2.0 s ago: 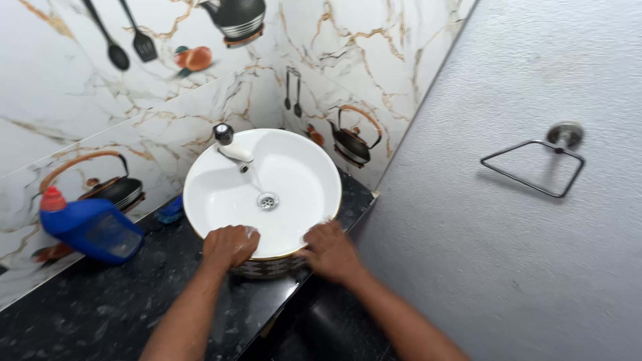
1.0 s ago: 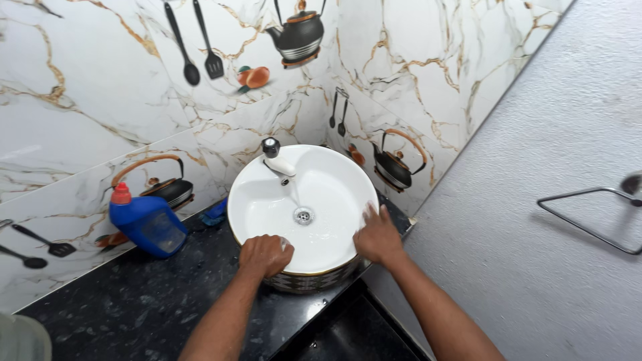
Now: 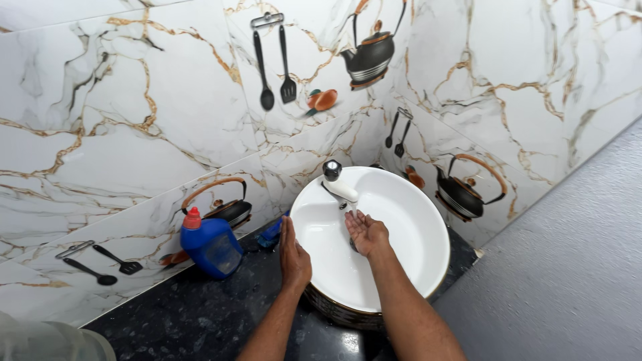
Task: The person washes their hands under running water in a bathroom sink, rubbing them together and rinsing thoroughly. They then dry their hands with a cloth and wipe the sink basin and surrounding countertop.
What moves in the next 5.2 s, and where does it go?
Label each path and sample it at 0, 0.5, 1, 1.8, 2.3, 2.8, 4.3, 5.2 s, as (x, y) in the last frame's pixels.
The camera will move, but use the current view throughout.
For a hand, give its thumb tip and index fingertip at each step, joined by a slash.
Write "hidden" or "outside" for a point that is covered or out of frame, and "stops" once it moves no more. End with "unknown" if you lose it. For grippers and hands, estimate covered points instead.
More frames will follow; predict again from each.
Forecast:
left hand: (296, 243)/(287, 217) (293, 238)/(285, 217) (293, 237)/(286, 215) (292, 237)/(286, 216) (291, 238)/(285, 217) (291, 234)/(286, 212) (307, 237)/(315, 214) (309, 239)/(316, 222)
right hand: (369, 218)/(357, 214) (313, 218)/(301, 221) (322, 294)/(325, 285) (320, 227)/(340, 215) (301, 230)/(297, 204) (325, 243)/(317, 232) (367, 197)/(367, 210) (362, 209)/(350, 213)

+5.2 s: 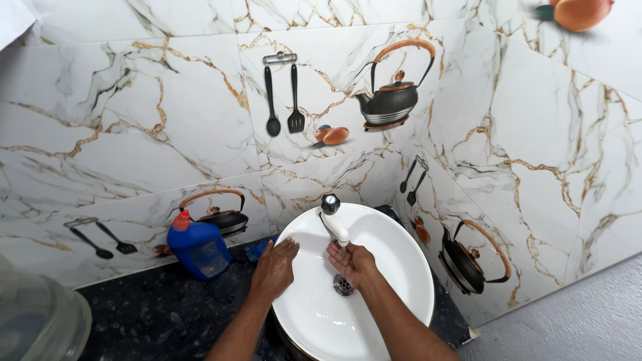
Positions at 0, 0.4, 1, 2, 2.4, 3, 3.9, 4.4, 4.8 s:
left hand: (283, 262)/(296, 246) (288, 261)/(294, 253) (334, 213)/(320, 192) (336, 183)/(342, 192) (333, 177)/(342, 194) (329, 203)/(321, 190) (328, 202)/(323, 192) (339, 207)/(322, 196) (340, 206)/(325, 198)
right hand: (349, 244)/(335, 245) (348, 246)/(337, 244) (346, 192)/(338, 198) (362, 239)/(352, 241) (354, 188)/(341, 193) (339, 199)/(334, 191) (349, 218)/(342, 219) (352, 235)/(339, 238) (352, 239)/(340, 243)

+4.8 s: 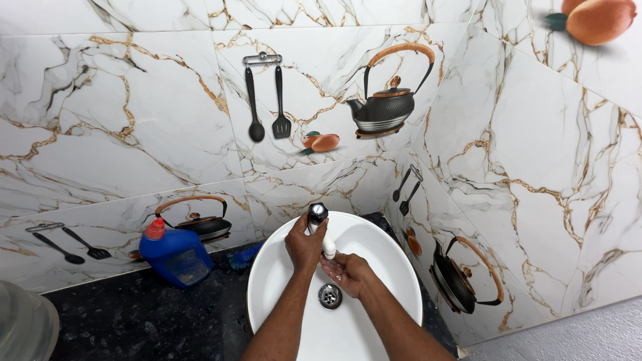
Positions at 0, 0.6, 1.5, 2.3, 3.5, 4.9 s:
left hand: (327, 222)/(312, 211) (321, 199)/(330, 207) (307, 208)/(318, 205) (311, 232)/(309, 215) (311, 251)/(310, 224) (317, 258)/(312, 231)
right hand: (339, 254)/(327, 258) (333, 202)/(323, 204) (317, 226)/(320, 203) (327, 249)/(320, 230) (312, 228)/(304, 203) (330, 259)/(324, 244)

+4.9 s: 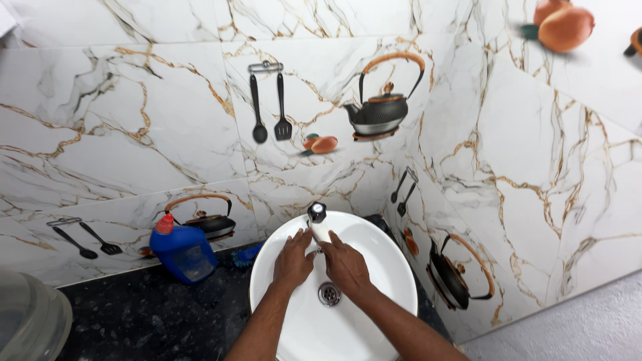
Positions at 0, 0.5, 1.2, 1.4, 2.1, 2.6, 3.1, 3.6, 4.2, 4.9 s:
left hand: (314, 254)/(310, 228) (314, 256)/(309, 229) (314, 254)/(311, 230) (313, 253)/(309, 229) (313, 253)/(308, 229) (313, 254)/(309, 229) (313, 252)/(306, 229) (303, 255)/(303, 225) (283, 262)/(293, 229) (285, 262)/(291, 232)
right hand: (326, 254)/(321, 239) (324, 255)/(333, 246) (343, 262)/(329, 222) (344, 264)/(333, 247) (413, 261)/(409, 245) (388, 254)/(383, 236) (319, 248)/(321, 227) (338, 267)/(328, 227) (382, 271)/(397, 237) (349, 267)/(326, 232)

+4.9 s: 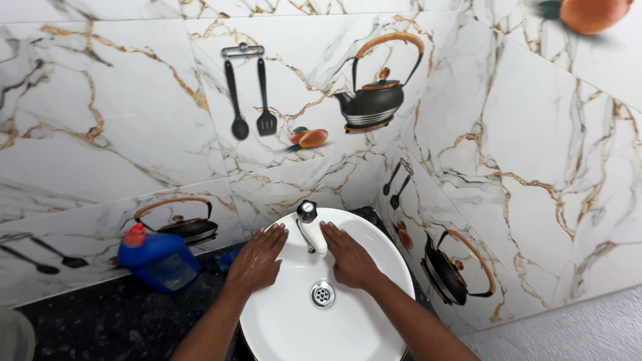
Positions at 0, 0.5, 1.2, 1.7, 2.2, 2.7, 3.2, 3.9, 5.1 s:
left hand: (278, 262)/(283, 229) (281, 262)/(287, 232) (277, 261)/(282, 230) (277, 261)/(282, 229) (278, 262)/(283, 231) (282, 266)/(289, 234) (284, 269)/(290, 234) (287, 274)/(292, 237) (268, 241)/(275, 231)
right hand: (345, 264)/(321, 228) (331, 257)/(319, 230) (325, 235)/(306, 251) (330, 243)/(314, 251) (315, 259)/(314, 248) (293, 216)/(313, 203) (334, 227)/(323, 233) (347, 231)/(335, 235) (297, 256)/(287, 255)

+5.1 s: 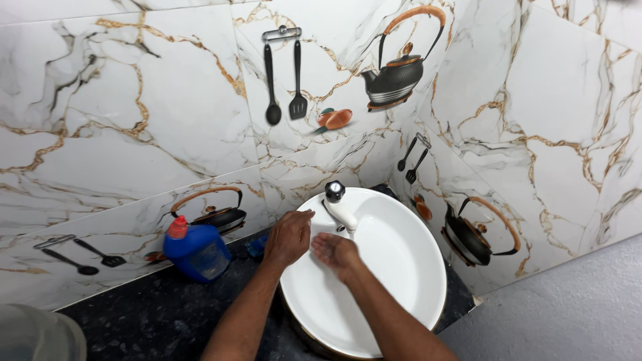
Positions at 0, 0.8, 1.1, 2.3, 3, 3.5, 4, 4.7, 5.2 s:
left hand: (306, 223)/(311, 214) (306, 262)/(308, 242) (356, 318)/(335, 283) (411, 280)/(409, 249) (416, 263)/(408, 232) (427, 278)/(420, 251) (368, 277)/(369, 245) (366, 301)/(366, 270) (374, 303)/(380, 273)
right hand: (331, 237)/(320, 236) (373, 345)/(385, 342) (419, 333)/(430, 341) (439, 276)/(428, 259) (444, 281)/(432, 260) (445, 279)/(431, 260) stops

